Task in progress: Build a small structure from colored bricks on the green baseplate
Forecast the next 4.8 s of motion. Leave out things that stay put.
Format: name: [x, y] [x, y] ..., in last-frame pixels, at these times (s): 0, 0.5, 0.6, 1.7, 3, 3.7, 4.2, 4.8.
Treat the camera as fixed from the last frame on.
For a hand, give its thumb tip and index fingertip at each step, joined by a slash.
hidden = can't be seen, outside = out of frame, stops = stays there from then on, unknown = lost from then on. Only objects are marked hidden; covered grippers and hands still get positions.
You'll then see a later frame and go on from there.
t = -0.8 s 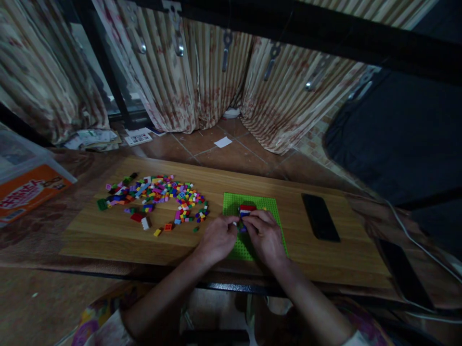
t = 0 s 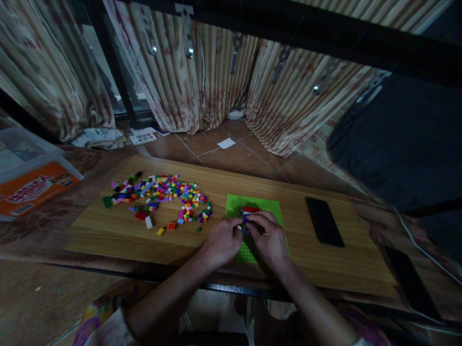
handful of small colored bricks: [239, 228] [239, 227] [239, 227] [239, 225] [243, 223] [250, 226] [247, 235] [252, 246]
left hand: [240, 230]/[246, 222] [239, 228]/[245, 222] [239, 228]/[245, 222] [238, 228]/[244, 222] [249, 222]/[250, 213] [253, 227]/[256, 217] [250, 236]/[258, 226] [254, 247]/[263, 226]
right hand: [249, 223]/[245, 220] [248, 223]/[242, 224] [252, 222]/[246, 222] [267, 222]/[262, 221] [279, 221]/[272, 217] [275, 218]/[272, 218] [263, 223]/[260, 220] [265, 222]/[262, 219]

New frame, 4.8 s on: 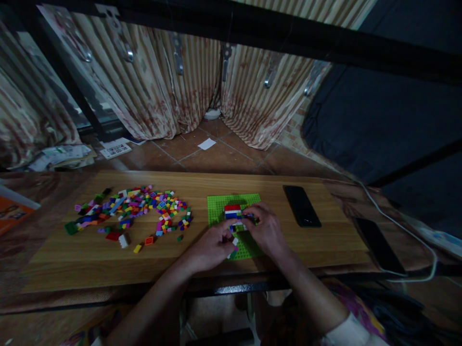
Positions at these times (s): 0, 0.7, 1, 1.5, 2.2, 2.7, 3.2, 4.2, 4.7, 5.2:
handful of small colored bricks: [234, 245] [232, 244] [232, 245] [240, 254] [247, 256] [248, 258] [242, 253] [230, 225] [229, 224] [216, 221]
left hand: [236, 246]/[243, 223] [234, 245]/[242, 223] [233, 246]/[242, 224] [243, 255]/[243, 221] [247, 258]/[243, 218] [248, 258]/[242, 217] [247, 253]/[247, 221] [232, 225]/[231, 209] [233, 226]/[236, 214] [220, 219]/[223, 211]
right hand: [245, 218]/[242, 216] [241, 218]/[237, 218] [244, 217]/[241, 218] [248, 215]/[244, 217] [247, 216]/[244, 217] [245, 213]/[248, 213] [244, 213]/[247, 213] [233, 231]/[233, 231] [235, 229]/[234, 233] [254, 215]/[253, 214]

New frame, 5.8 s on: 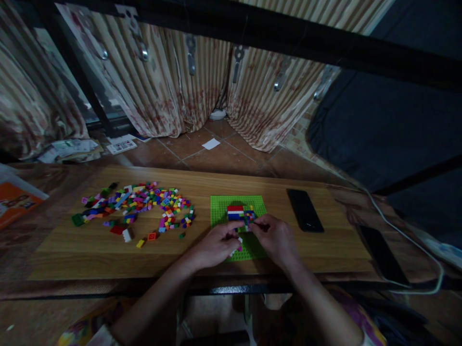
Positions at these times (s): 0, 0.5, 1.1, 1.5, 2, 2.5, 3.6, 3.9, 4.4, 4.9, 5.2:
handful of small colored bricks: [239, 244] [243, 251] [243, 250] [243, 251] [243, 251] [243, 252] [245, 252] stops
left hand: [239, 245]/[247, 225] [245, 251]/[248, 223] stops
right hand: [252, 224]/[253, 226] [253, 223]/[254, 225] [255, 225]/[250, 224] [254, 225]/[251, 221] [253, 222]/[251, 220] [252, 222]/[251, 219] [252, 222]/[248, 221] [252, 220]/[247, 220] [252, 218]/[248, 219] [250, 213]/[250, 216] [250, 213]/[250, 216]

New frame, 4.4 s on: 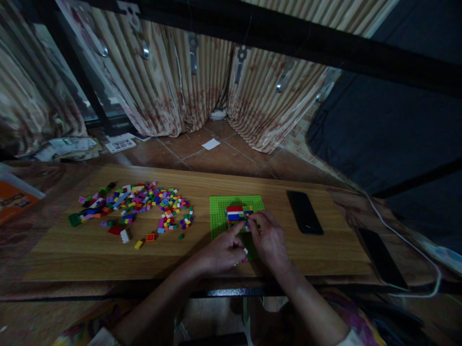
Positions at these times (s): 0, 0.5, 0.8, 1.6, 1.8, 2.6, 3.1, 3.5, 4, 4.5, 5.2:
handful of small colored bricks: [245, 254] [246, 254] [247, 254] [243, 252] [243, 252] [248, 254] [241, 246] [222, 229] [217, 235] [232, 256] [224, 241]
left hand: [246, 255]/[249, 223] [246, 255]/[252, 225] [247, 254]/[251, 224] [244, 253]/[248, 225] [245, 253]/[248, 225] [249, 257]/[254, 228] [242, 247]/[248, 223] [228, 225]/[229, 209] [219, 236]/[224, 213] [235, 254]/[244, 241] [226, 240]/[234, 229]
right hand: [252, 220]/[248, 220] [251, 215]/[250, 218] [251, 214]/[250, 217] [262, 221]/[259, 220] [261, 223]/[257, 221] [251, 224]/[253, 222] [249, 224]/[255, 222] [271, 209]/[272, 214] [223, 237]/[223, 234] [260, 260]/[258, 263] [253, 226]/[254, 231]

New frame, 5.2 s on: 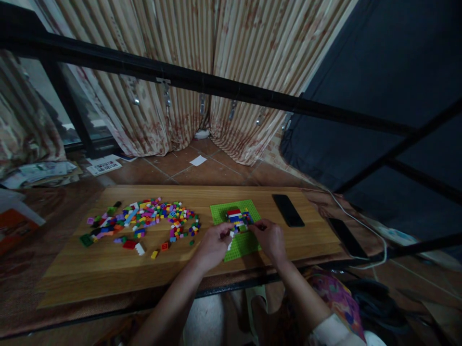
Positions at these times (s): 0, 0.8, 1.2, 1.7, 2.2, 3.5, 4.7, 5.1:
long white brick: hidden hidden hidden hidden [180, 231] [245, 225] [244, 223] [244, 221]
left hand: [233, 237]/[237, 228] [233, 237]/[238, 229] [231, 234]/[234, 224] [174, 218]/[175, 209] [178, 222]/[183, 216] [231, 229]/[234, 217] [233, 230]/[236, 221] [229, 233]/[242, 217]
right hand: [252, 225]/[253, 229] [249, 223]/[250, 225] [258, 233]/[260, 229] [211, 252]/[206, 247] [192, 240]/[189, 234] [251, 229]/[250, 228] [249, 230]/[246, 230] [248, 228]/[245, 229]

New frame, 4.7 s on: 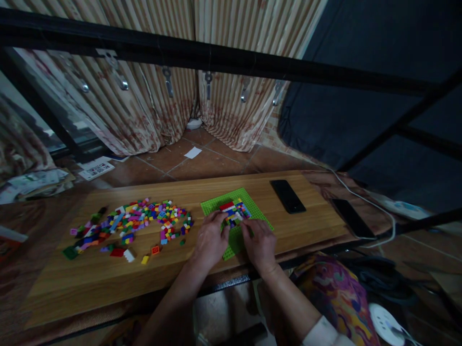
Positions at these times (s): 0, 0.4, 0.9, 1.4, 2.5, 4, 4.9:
narrow white brick: hidden hidden hidden hidden hidden [204, 240] [227, 233]
left hand: [227, 226]/[230, 215] [223, 229]/[236, 210] [225, 228]/[238, 213] [230, 223]/[238, 212] [179, 206]/[177, 192] [164, 200]/[162, 191] [181, 207]/[182, 199]
right hand: [244, 224]/[241, 224] [244, 221]/[240, 223] [243, 220]/[238, 226] [243, 220]/[239, 223] [243, 244]/[240, 238] [210, 246]/[207, 248] [224, 235]/[221, 233]

